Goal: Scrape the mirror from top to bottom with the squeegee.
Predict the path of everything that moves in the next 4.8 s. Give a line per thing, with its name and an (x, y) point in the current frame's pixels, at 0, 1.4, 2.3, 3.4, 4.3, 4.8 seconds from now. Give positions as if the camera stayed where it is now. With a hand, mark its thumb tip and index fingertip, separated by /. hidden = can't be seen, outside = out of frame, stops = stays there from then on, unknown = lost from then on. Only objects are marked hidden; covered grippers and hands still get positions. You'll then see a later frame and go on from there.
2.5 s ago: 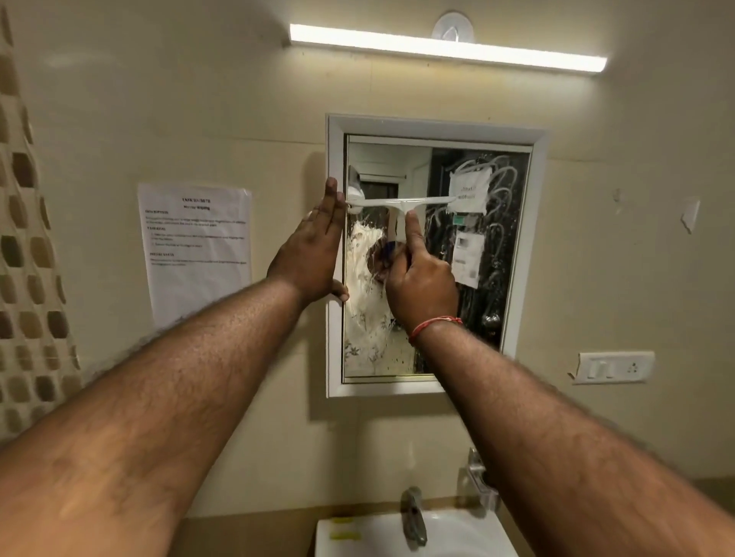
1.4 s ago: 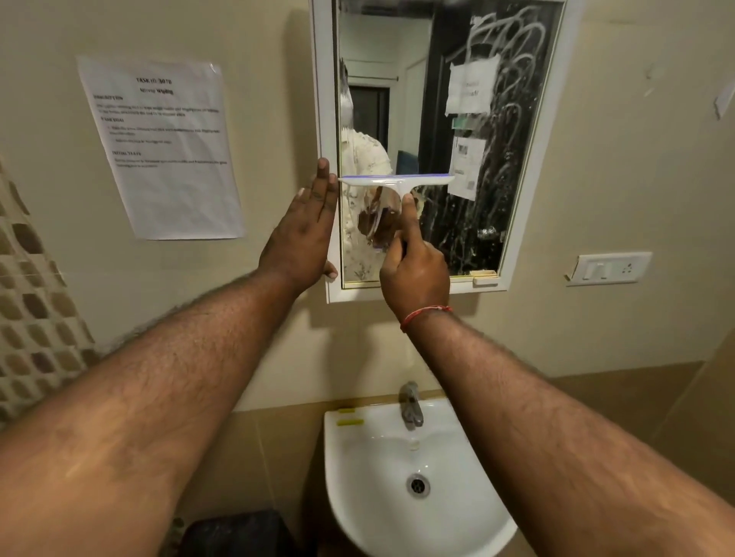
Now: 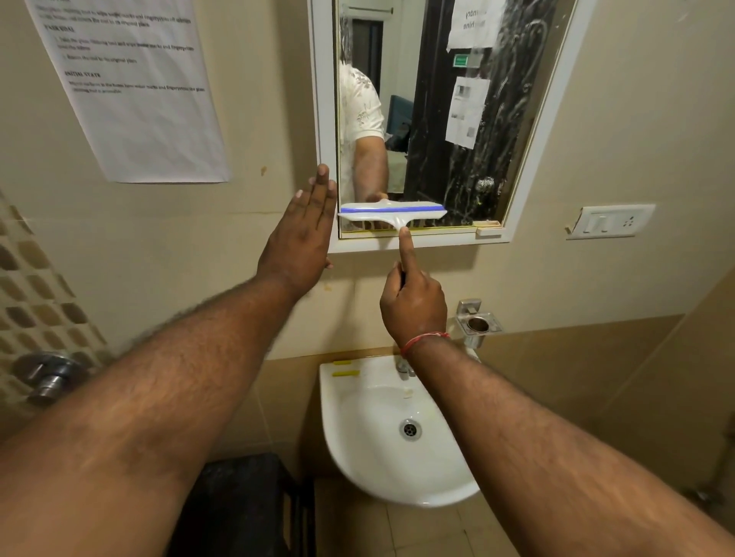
white squeegee with blue handle: (401, 227) outside outside (519, 3) (475, 154) (456, 213)
left hand: (331, 266)/(326, 177) (333, 34)/outside (339, 44)/outside (345, 116)/outside (337, 230)/(323, 95) (333, 257)/(325, 151)
right hand: (400, 271)/(412, 227) outside outside (515, 48)/outside (476, 195)/(487, 146) (455, 254)/(467, 208)

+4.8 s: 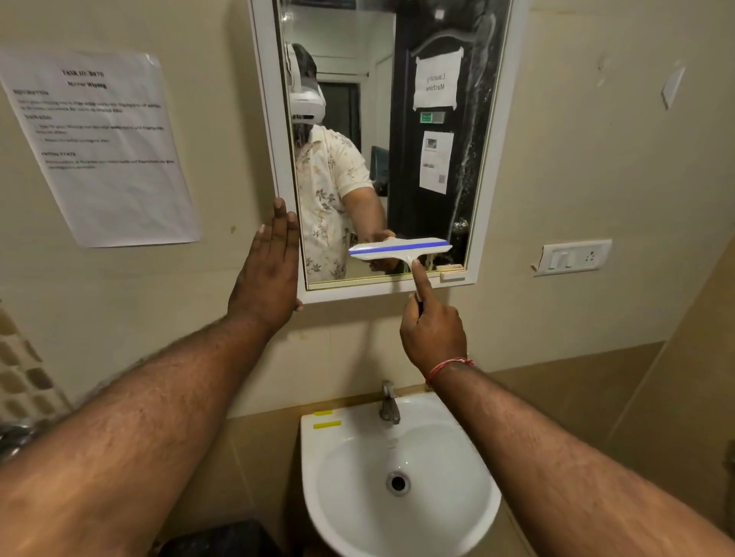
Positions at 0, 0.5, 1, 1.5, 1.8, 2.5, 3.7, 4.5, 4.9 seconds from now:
white squeegee with blue handle: (412, 262) (410, 270) (407, 283) (421, 277) (460, 174) outside outside (460, 101) (452, 159)
left hand: (299, 309)/(283, 212) (302, 328)/(287, 243) (317, 348)/(288, 259) (309, 345)/(281, 252) (302, 257)/(266, 142) (316, 133)/outside (318, 164)/outside (312, 245)/(277, 90) (311, 286)/(285, 153)
right hand: (415, 300)/(421, 257) (413, 306)/(419, 268) (414, 315)/(415, 275) (425, 297)/(420, 267) (468, 191)/(465, 164) (480, 5)/outside (476, 2)/outside (458, 124)/(467, 88) (454, 183)/(460, 148)

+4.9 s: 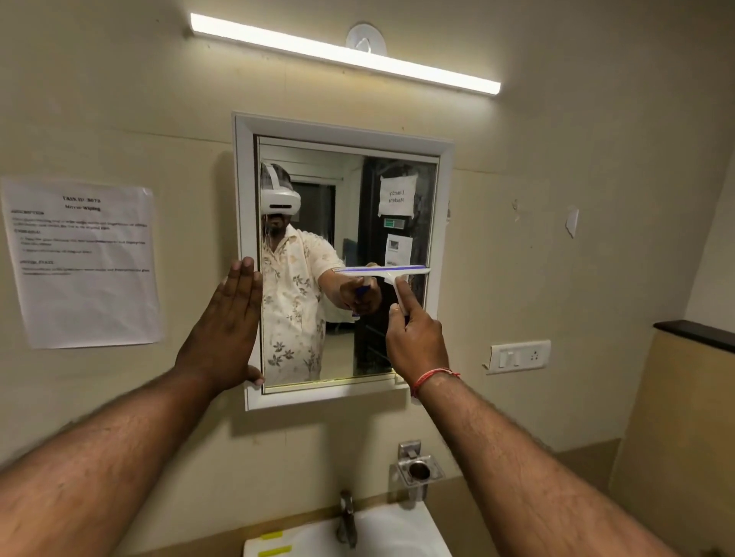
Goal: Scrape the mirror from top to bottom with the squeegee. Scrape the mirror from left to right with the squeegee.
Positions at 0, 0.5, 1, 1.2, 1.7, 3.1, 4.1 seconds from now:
white squeegee with blue handle: (395, 283) (389, 343) (387, 386) (387, 387) (390, 424) (289, 215) (280, 198)
left hand: (266, 393)/(253, 273) (264, 441)/(254, 323) (270, 480)/(254, 365) (272, 488)/(255, 374) (253, 504)/(249, 389) (261, 239)/(238, 108) (261, 245)/(239, 120)
right hand: (397, 302)/(402, 274) (394, 367)/(397, 339) (392, 411)/(393, 380) (391, 409)/(392, 380) (396, 448)/(391, 416) (324, 243)/(298, 212) (302, 217)/(268, 186)

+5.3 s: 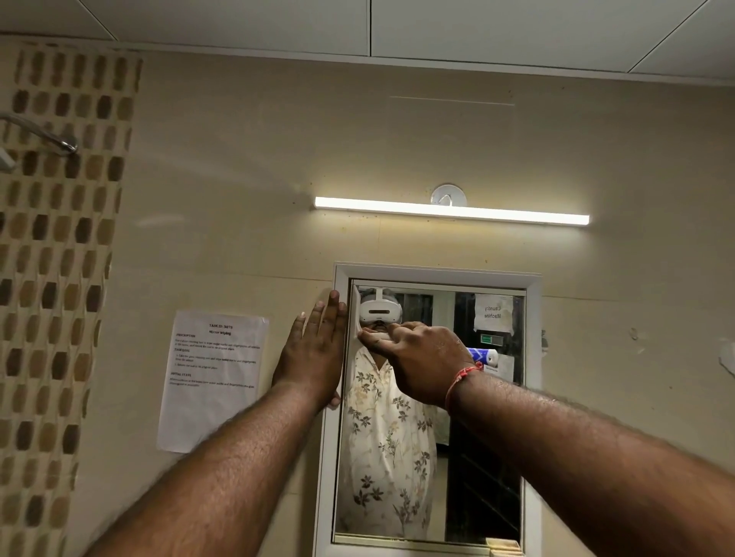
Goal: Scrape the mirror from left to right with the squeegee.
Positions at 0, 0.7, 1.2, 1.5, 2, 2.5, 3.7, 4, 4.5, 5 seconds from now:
white squeegee with blue handle: (366, 336) (445, 342) (518, 348) (536, 353) (550, 354) (473, 391) (356, 421) (360, 420) (366, 420) (414, 427)
left hand: (341, 398)/(335, 299) (340, 397)/(338, 304) (336, 405)/(337, 307) (340, 405)/(337, 307) (339, 404)/(338, 309) (339, 425)/(336, 325) (331, 453)/(332, 361) (329, 451)/(331, 363) (323, 451)/(331, 363) (324, 465)/(332, 367)
right hand: (388, 349)/(359, 321) (470, 375)/(445, 336) (558, 364)/(516, 334) (580, 370)/(535, 340) (589, 363)/(546, 333) (506, 420)/(473, 382) (370, 443)/(350, 411) (375, 446)/(349, 413) (388, 448)/(359, 415) (436, 455)/(409, 418)

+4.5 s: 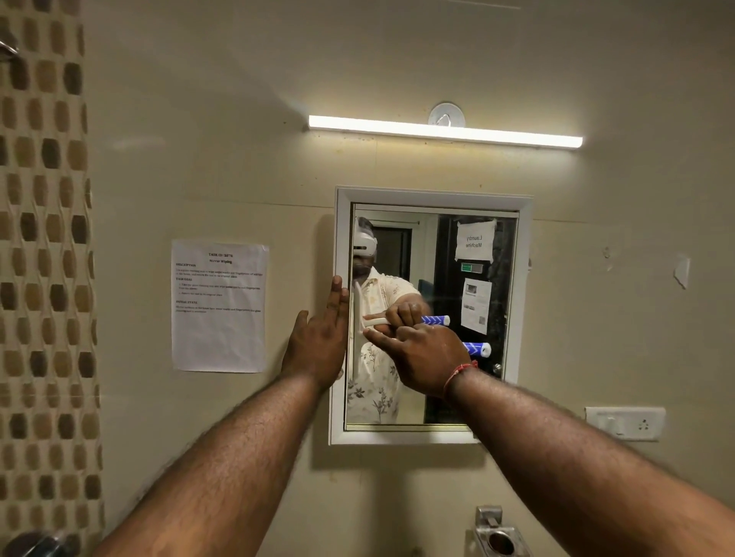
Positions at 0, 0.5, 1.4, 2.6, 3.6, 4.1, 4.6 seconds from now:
white squeegee with blue handle: (373, 331) (416, 335) (520, 347) (409, 392) (367, 385) stops
left hand: (334, 359)/(339, 283) (336, 370)/(340, 286) (337, 385)/(342, 298) (335, 397)/(340, 311) (325, 401)/(336, 326) (329, 405)/(337, 327) (337, 403)/(340, 329)
right hand: (393, 352)/(367, 327) (434, 356)/(411, 328) (547, 367)/(522, 334) (431, 410)/(406, 380) (391, 405)/(363, 374) stops

